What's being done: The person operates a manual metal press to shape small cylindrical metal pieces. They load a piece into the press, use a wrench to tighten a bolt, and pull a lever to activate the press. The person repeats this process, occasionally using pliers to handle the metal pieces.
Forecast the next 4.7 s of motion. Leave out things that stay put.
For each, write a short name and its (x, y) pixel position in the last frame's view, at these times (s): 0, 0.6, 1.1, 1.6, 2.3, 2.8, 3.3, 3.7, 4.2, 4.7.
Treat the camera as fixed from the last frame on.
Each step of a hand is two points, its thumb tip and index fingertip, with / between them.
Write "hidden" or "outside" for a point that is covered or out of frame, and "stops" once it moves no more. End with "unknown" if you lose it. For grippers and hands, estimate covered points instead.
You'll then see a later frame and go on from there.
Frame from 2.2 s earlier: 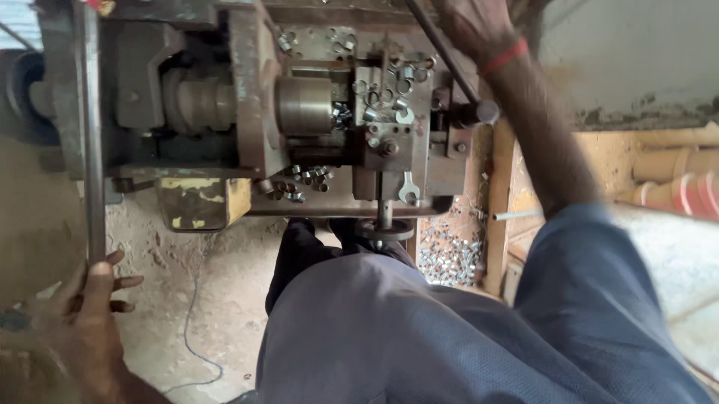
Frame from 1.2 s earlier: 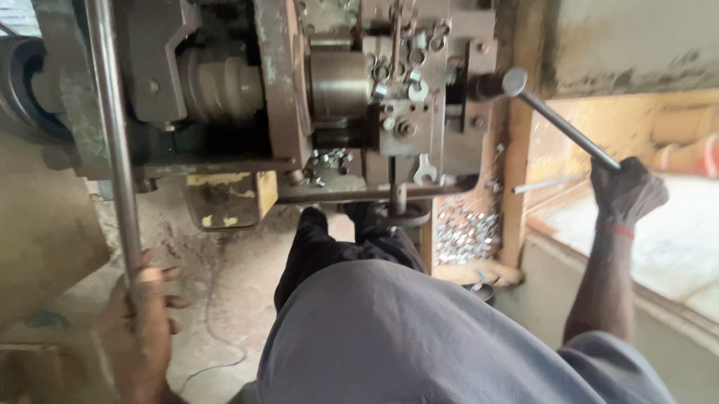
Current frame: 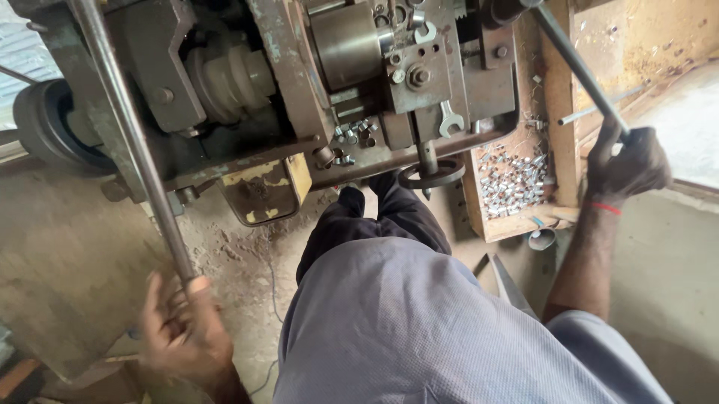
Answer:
long steel lever with red cloth: (133, 135) (128, 173) (118, 159) (90, 149) (87, 146) (87, 149) (89, 164) (88, 157) (89, 171) (90, 171)
dark steel feed lever with round hub: (581, 70) (575, 100) stops
dark metal handwheel: (430, 175) (430, 175) (432, 174) (429, 168) (431, 176) (429, 165) (429, 166) (430, 172) (429, 168) (427, 158)
left hand: (196, 284)/(163, 277) (92, 358)/(104, 325) (77, 328)/(47, 336) (67, 310)/(18, 322) (65, 308)/(17, 318) (67, 303)/(17, 313) (18, 335)/(24, 326) (58, 310)/(24, 306) (56, 328)/(27, 332) unknown
right hand: (613, 127)/(622, 149) (509, 148)/(521, 131) (413, 193)/(408, 186) (391, 183)/(399, 194) (441, 186)/(440, 180) (412, 196)/(412, 216) (446, 190)/(444, 189) (457, 185)/(452, 183) (405, 199)/(405, 202) (457, 180)/(432, 191)

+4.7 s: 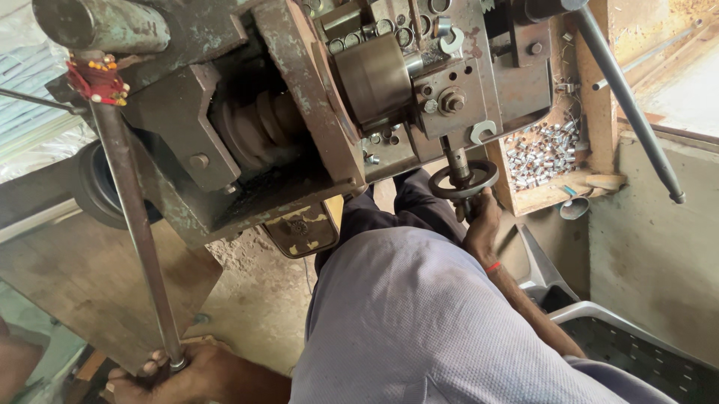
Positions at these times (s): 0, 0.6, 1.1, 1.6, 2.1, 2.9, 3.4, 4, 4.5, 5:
right hand: (493, 188)/(466, 200) (497, 180)/(473, 199) (503, 176)/(477, 190) (510, 172)/(485, 192) (515, 168)/(494, 193) (439, 190)/(444, 187) (451, 190)/(452, 181) (443, 204)/(441, 210) (450, 201)/(448, 214) (518, 178)/(485, 203)

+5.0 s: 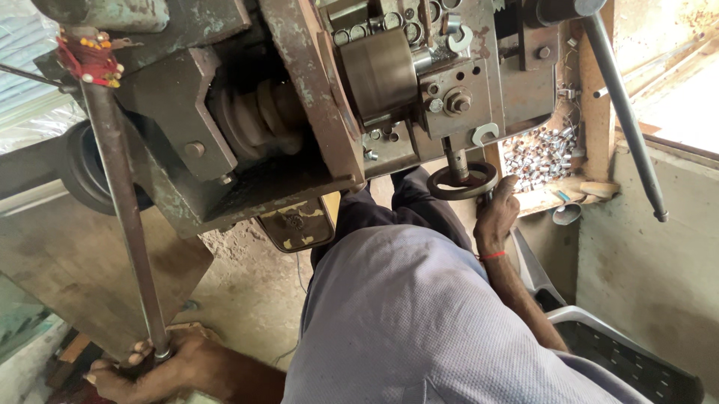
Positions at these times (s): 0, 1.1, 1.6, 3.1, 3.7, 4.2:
right hand: (517, 179)/(483, 202) (448, 187)/(448, 193) (435, 201)/(439, 200) (521, 171)/(490, 201) (516, 171)/(488, 201) (478, 195)/(470, 191)

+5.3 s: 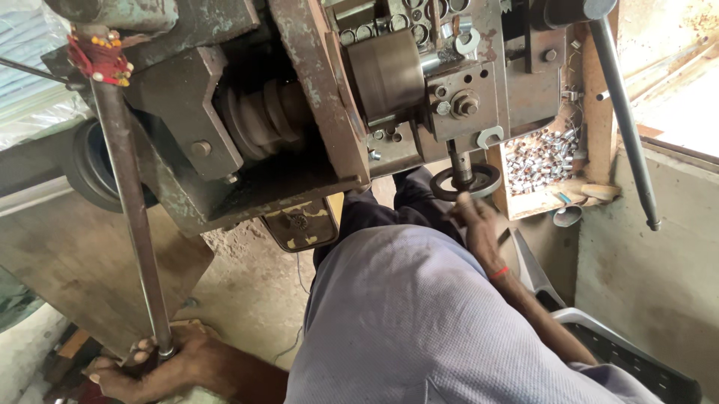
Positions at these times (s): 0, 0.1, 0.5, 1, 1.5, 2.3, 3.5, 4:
right hand: (463, 196)/(455, 208) (489, 186)/(470, 205) (524, 176)/(490, 201) (526, 172)/(498, 202) (442, 189)/(443, 181) (441, 201)/(439, 196) (528, 175)/(500, 204) (523, 175)/(494, 204)

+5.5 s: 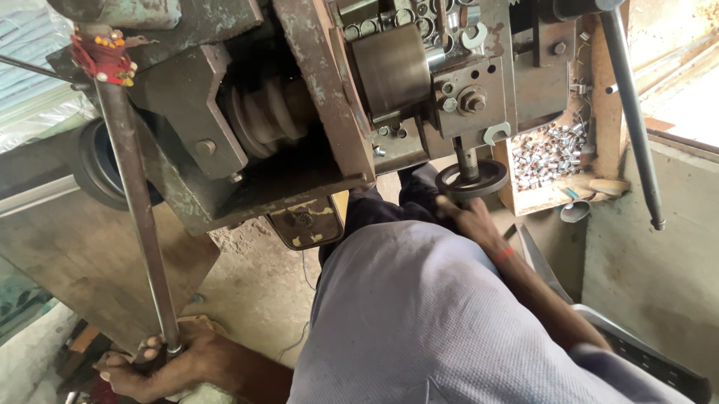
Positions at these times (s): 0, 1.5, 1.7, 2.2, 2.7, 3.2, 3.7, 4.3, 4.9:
left hand: (108, 367)/(133, 361) (102, 372)/(123, 357) (102, 374)/(120, 357) (125, 369)/(127, 361) (104, 379)/(125, 357) (106, 376)/(121, 362) (107, 377)/(116, 359) (149, 343)/(112, 373) (161, 336)/(116, 376)
right hand: (451, 194)/(450, 202) (439, 188)/(440, 190) (490, 191)/(483, 192) (452, 187)/(454, 181) (444, 197)/(442, 197) (528, 177)/(494, 200) (533, 171)/(504, 200) (519, 175)/(495, 204) (446, 199)/(447, 193)

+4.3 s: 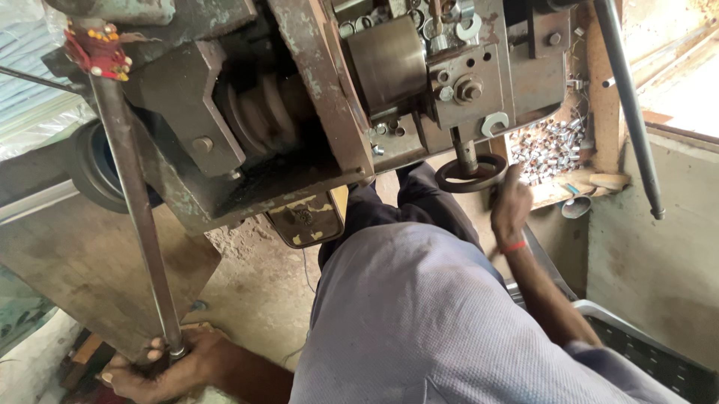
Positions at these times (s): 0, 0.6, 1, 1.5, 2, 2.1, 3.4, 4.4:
left hand: (151, 339)/(113, 368) (162, 332)/(117, 372) (138, 340)/(103, 378) (110, 372)/(123, 350) (106, 375)/(130, 358) (107, 375)/(128, 355) (127, 382)/(124, 361) (111, 381)/(117, 357)
right hand: (519, 167)/(496, 197) (446, 193)/(447, 188) (442, 192)/(444, 186) (478, 181)/(463, 200) (532, 162)/(503, 194) (533, 161)/(507, 195) (466, 181)/(460, 174) (515, 170)/(484, 192)

